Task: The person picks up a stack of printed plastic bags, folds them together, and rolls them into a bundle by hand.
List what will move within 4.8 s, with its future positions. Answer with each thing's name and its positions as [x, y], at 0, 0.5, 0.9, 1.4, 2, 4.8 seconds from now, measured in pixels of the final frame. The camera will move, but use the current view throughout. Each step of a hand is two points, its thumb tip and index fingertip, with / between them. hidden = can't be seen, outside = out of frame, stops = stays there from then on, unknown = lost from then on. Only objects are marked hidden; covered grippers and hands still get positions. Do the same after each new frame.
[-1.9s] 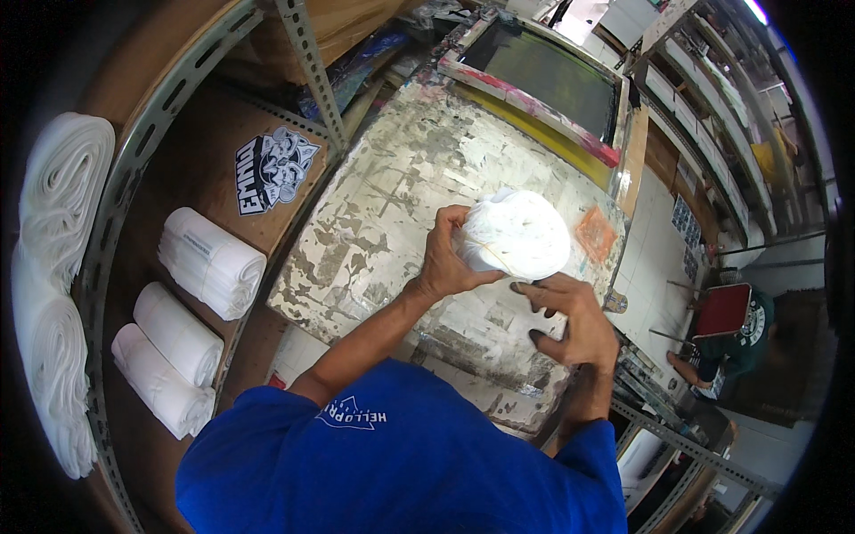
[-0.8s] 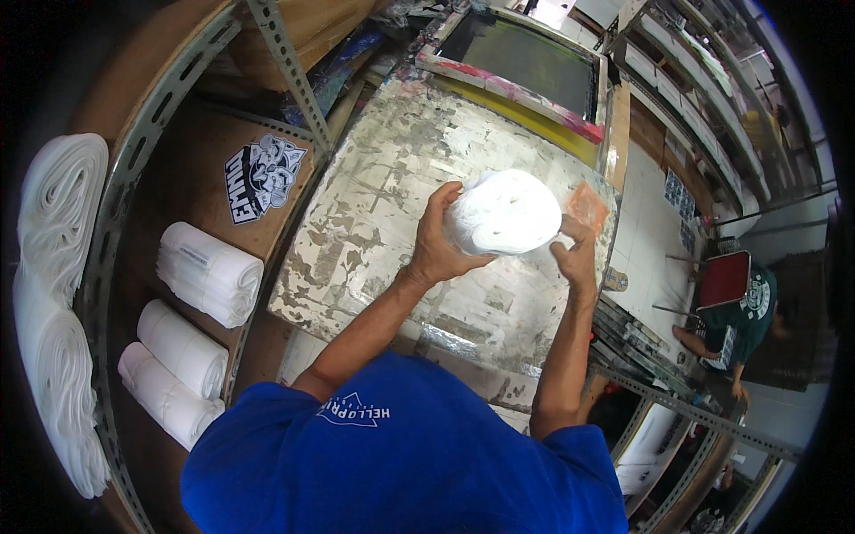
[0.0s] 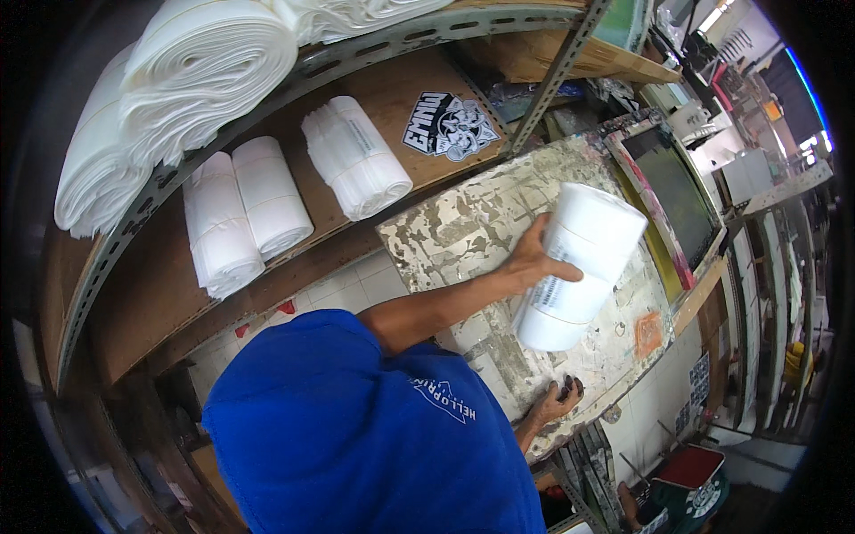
rolled bundle of white plastic bags: [581, 267] [337, 167] [308, 171] [300, 172] stops
left hand: [577, 275]/[565, 220] [306, 141]/[314, 140] [288, 149]/[269, 145] [449, 229]/[447, 188] [405, 399]/[427, 384] outside
right hand: [557, 384]/[571, 381] [555, 384]/[570, 379] [554, 381]/[567, 378] [454, 437]/[468, 436] [337, 490]/[337, 494] unknown

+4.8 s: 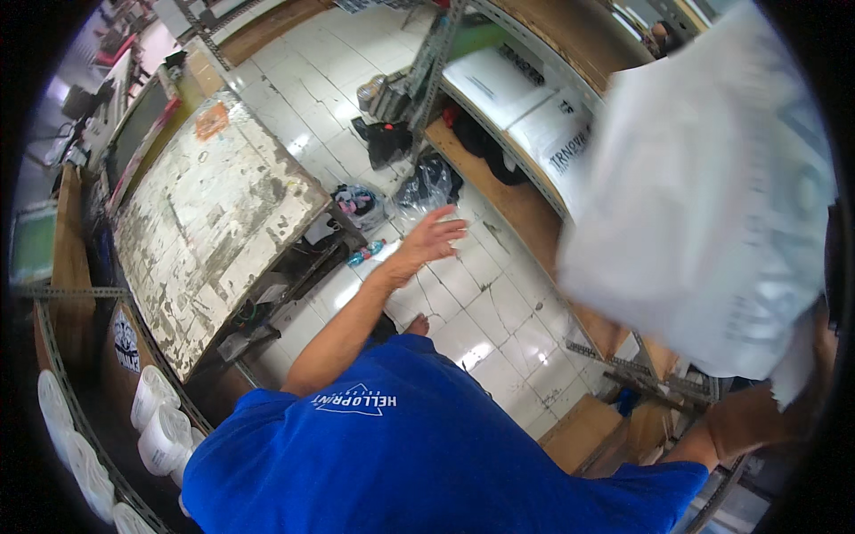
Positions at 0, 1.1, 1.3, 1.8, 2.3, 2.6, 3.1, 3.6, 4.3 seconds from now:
stack of printed white plastic bags: hidden [216, 239] [227, 252] [187, 294] hidden hidden hidden hidden [204, 280]
blue spray can with red top: [366, 252] [366, 252] [366, 252] [366, 252] [375, 261] [371, 261] [366, 268] [379, 238] [372, 232]
left hand: [443, 250]/[450, 211] [194, 287]/[187, 283] [190, 296]/[181, 291] [159, 322]/[150, 325] unknown

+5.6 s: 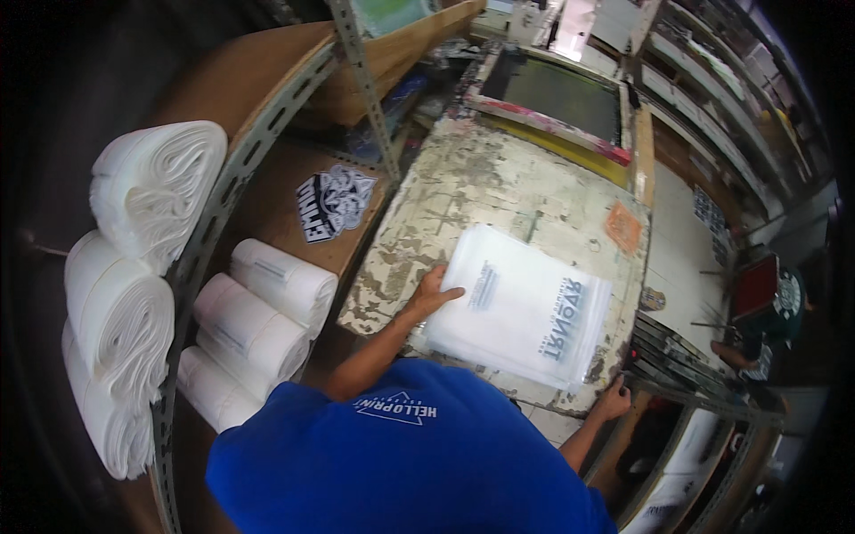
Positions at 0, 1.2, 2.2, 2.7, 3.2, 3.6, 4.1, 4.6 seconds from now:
stack of printed white plastic bags: [518, 307] [530, 315] [639, 499] [639, 499] [639, 499] [639, 499] [639, 499] [527, 311]
left hand: [460, 290]/[451, 269] [459, 257]/[453, 234] [672, 416]/[670, 412] [690, 437]/[679, 443] [662, 446]/[639, 443] [651, 433]/[662, 422] [593, 311]/[602, 303] [456, 279]/[437, 250]
right hand: [621, 372]/[619, 386] [628, 367]/[626, 366] [652, 479]/[674, 413] [645, 450]/[689, 467] [654, 454]/[698, 452] [644, 445]/[648, 414] [603, 385]/[644, 338] [573, 308]/[612, 309]

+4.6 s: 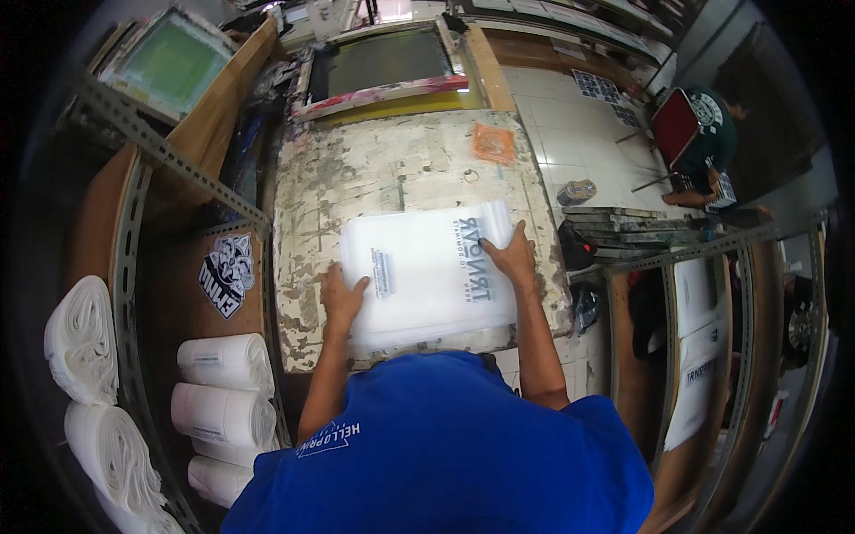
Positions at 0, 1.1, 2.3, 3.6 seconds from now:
stack of printed white plastic bags: [427, 274] [433, 274] [419, 238] [415, 195]
left hand: [362, 278]/[334, 262] [373, 264]/[365, 253] [345, 248]/[341, 240] [359, 204]/[355, 206]
right hand: [483, 244]/[526, 224] [500, 255]/[508, 236] [503, 251]/[527, 230] [482, 190]/[485, 174]

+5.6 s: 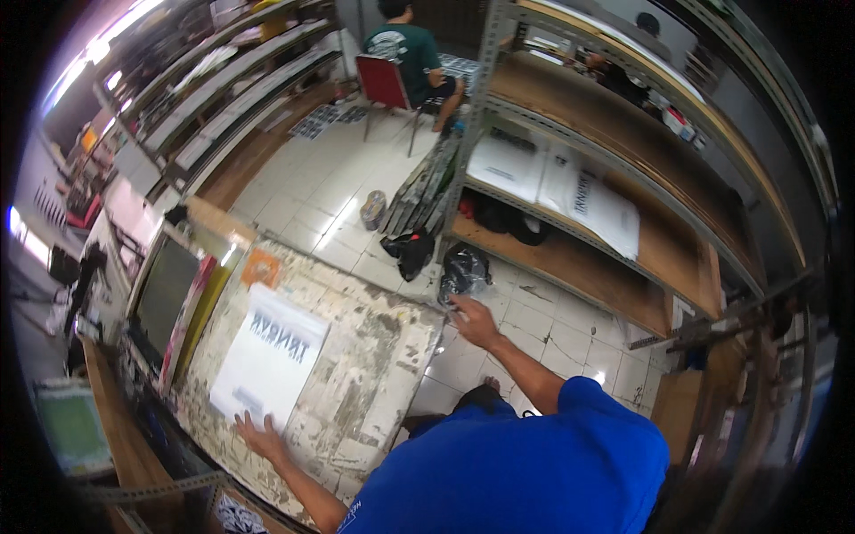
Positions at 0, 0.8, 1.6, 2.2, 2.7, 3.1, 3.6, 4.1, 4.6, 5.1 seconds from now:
stack of printed white plastic bags: hidden [647, 55] [647, 55] [648, 67] [647, 54] [659, 40] [729, 116] [718, 262] [648, 337] [492, 376]
left hand: [266, 420]/[246, 413] [384, 335]/[361, 345] [401, 296]/[377, 304] [403, 285]/[379, 294] [401, 295]/[378, 306] [391, 316]/[370, 329] [381, 326]/[365, 344] [431, 310]/[405, 315] [524, 333]/[548, 336] [433, 396]/[427, 373]
right hand: [452, 315]/[450, 295] [680, 231]/[679, 195] [639, 37]/[638, 16] [643, 52]/[638, 46] [652, 46]/[648, 33] [689, 56]/[689, 44] [787, 140]/[796, 128] [751, 243]/[754, 231] [706, 297]/[712, 286] [563, 333]/[551, 345]

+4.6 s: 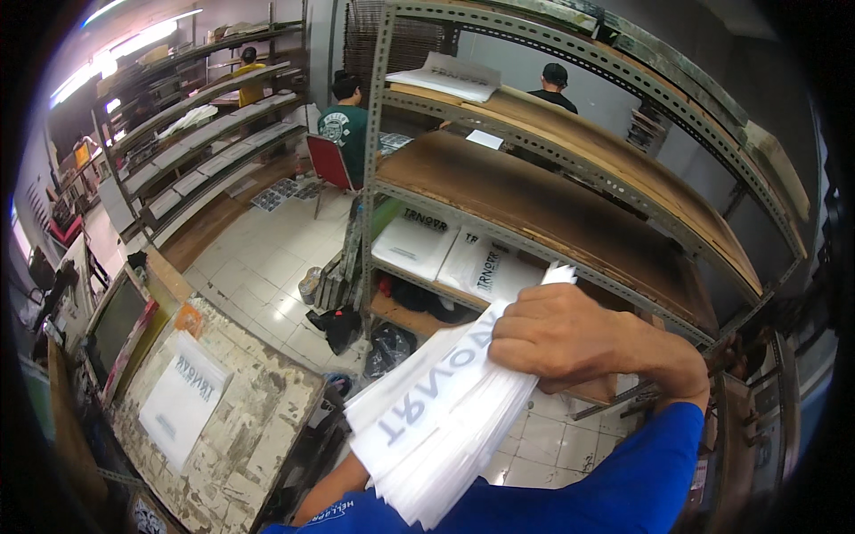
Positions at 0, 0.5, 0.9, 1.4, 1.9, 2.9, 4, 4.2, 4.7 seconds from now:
stack of printed white plastic bags: [448, 407] [343, 434] [265, 447] [273, 466] [278, 459] [232, 452] [244, 467] [233, 457] [190, 405]
left hand: [394, 401]/[425, 407] [300, 446]/[302, 427] [238, 489]/[226, 476] [250, 510]/[239, 505] [247, 498]/[242, 500] [201, 500]/[192, 497] [208, 505]/[208, 503] [201, 494]/[201, 492] [162, 436]/[166, 443]
right hand: [521, 365]/[510, 352] [351, 392]/[328, 399] [274, 408]/[271, 408] [286, 422]/[264, 412] [279, 433]/[283, 407] [262, 426]/[260, 409] [254, 423]/[255, 413] [240, 408]/[241, 400] [192, 358]/[195, 355]

